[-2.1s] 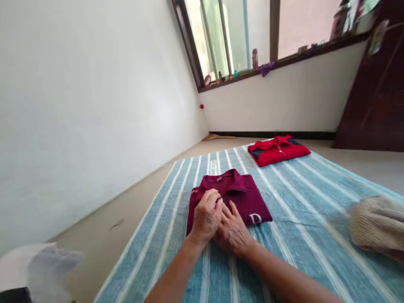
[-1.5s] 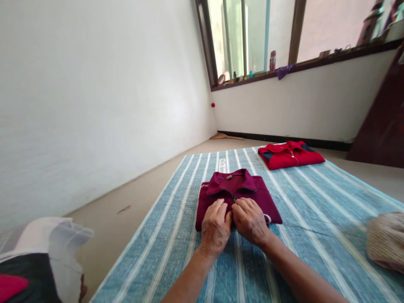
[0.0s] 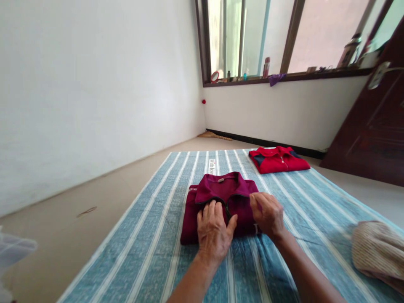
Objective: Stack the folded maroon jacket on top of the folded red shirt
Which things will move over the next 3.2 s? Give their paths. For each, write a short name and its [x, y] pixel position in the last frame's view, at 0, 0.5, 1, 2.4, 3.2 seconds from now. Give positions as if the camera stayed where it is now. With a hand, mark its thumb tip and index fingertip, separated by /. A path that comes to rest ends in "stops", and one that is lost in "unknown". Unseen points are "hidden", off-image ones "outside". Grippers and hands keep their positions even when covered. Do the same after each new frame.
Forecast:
right hand: [252, 198]/[249, 203] [251, 190]/[248, 187] [251, 192]/[248, 188] [250, 192]/[250, 192] [250, 196]/[251, 202]

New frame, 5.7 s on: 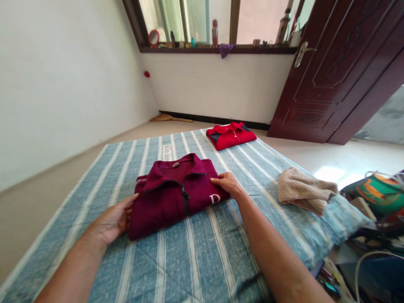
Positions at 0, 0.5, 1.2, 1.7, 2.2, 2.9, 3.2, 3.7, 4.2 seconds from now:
folded maroon jacket: [179, 194] [178, 194] [185, 173] [227, 128] [229, 132] stops
left hand: [141, 189]/[145, 203] [143, 200]/[145, 196] [153, 177]/[153, 168] [205, 127]/[203, 123] [213, 132]/[211, 132] [214, 133]/[212, 135] [212, 146]/[209, 148] [174, 200]/[171, 201] [123, 270]/[121, 263]
right hand: [210, 181]/[215, 185] [209, 182]/[211, 183] [217, 157]/[216, 156] [243, 122]/[242, 119] [243, 128]/[245, 128] [240, 126]/[241, 124] [232, 138]/[229, 136] [201, 186]/[199, 187] [177, 227]/[176, 228]

